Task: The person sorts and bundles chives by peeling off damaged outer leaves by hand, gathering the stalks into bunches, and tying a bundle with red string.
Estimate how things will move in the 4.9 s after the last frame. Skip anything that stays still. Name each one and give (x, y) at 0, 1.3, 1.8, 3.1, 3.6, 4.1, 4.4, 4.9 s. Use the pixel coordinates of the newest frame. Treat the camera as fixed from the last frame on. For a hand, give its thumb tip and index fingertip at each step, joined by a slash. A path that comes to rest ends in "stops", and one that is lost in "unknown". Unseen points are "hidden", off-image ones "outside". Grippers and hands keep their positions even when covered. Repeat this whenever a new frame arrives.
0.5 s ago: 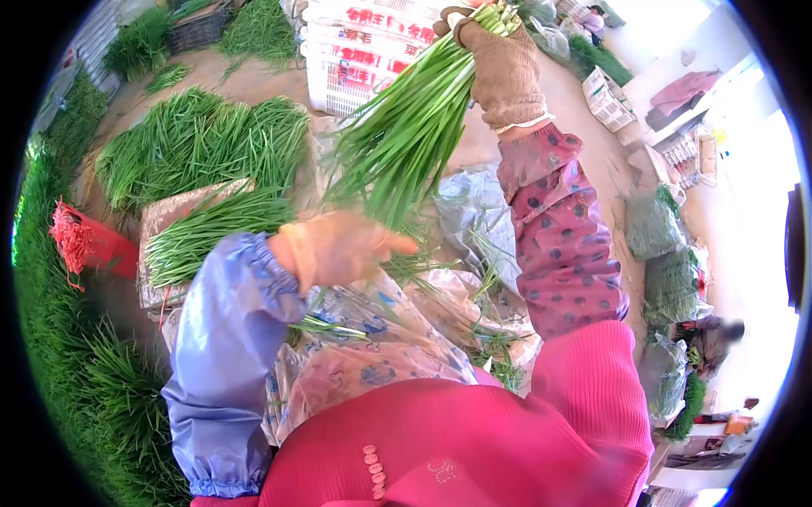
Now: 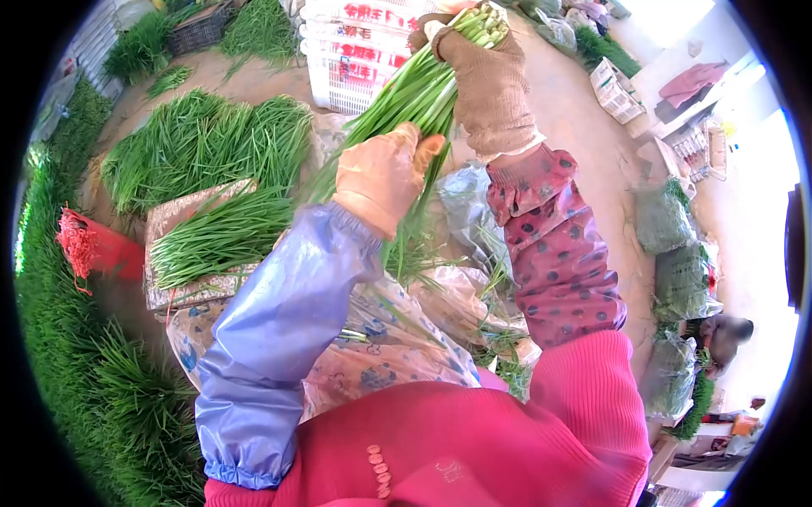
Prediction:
bunch of green chives: (409, 108) (343, 197) (310, 237) (297, 260) (300, 257) (297, 257) (307, 256) (309, 258)
left hand: (441, 149)/(404, 151) (334, 198)/(358, 159) (309, 230)/(332, 208) (282, 242)/(309, 220) (285, 236)/(312, 202) (278, 220)/(297, 216) (292, 223)/(311, 214) (295, 245)/(300, 222)
right hand: (433, 24)/(442, 13) (303, 146)/(288, 110) (241, 162)/(241, 155) (452, 112)/(418, 130) (317, 195)/(318, 175) (347, 319)/(357, 319) (327, 206)/(324, 189) (278, 219)/(266, 192)

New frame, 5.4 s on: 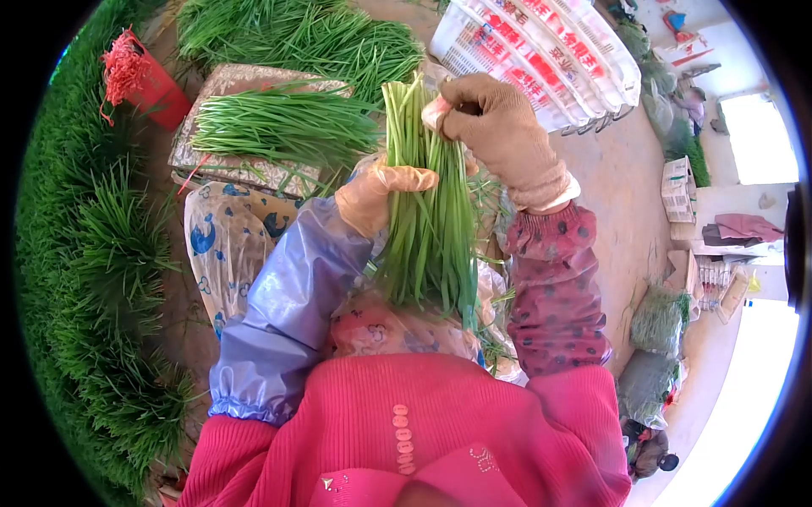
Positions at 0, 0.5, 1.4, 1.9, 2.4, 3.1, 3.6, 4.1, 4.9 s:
bunch of green chives: (425, 196) (430, 202) (425, 202) (430, 198) (437, 200) (590, 145) (484, 130) (381, 122) (388, 209)
left hand: (435, 178)/(454, 152) (442, 182)/(461, 164) (432, 178)/(432, 146) (435, 180)/(447, 154) (449, 189)/(478, 168) (402, 146)/(407, 90) (509, 29)/(510, 13) (363, 42)/outside (360, 138)/(377, 90)
right hand: (437, 121)/(441, 114) (426, 94)/(426, 78) (425, 144)/(430, 114) (432, 121)/(434, 115) (467, 138)/(428, 89) (644, 83)/(648, 77) (489, 9)/(514, 12) (438, 221)/(437, 140) (427, 56)/(411, 50)

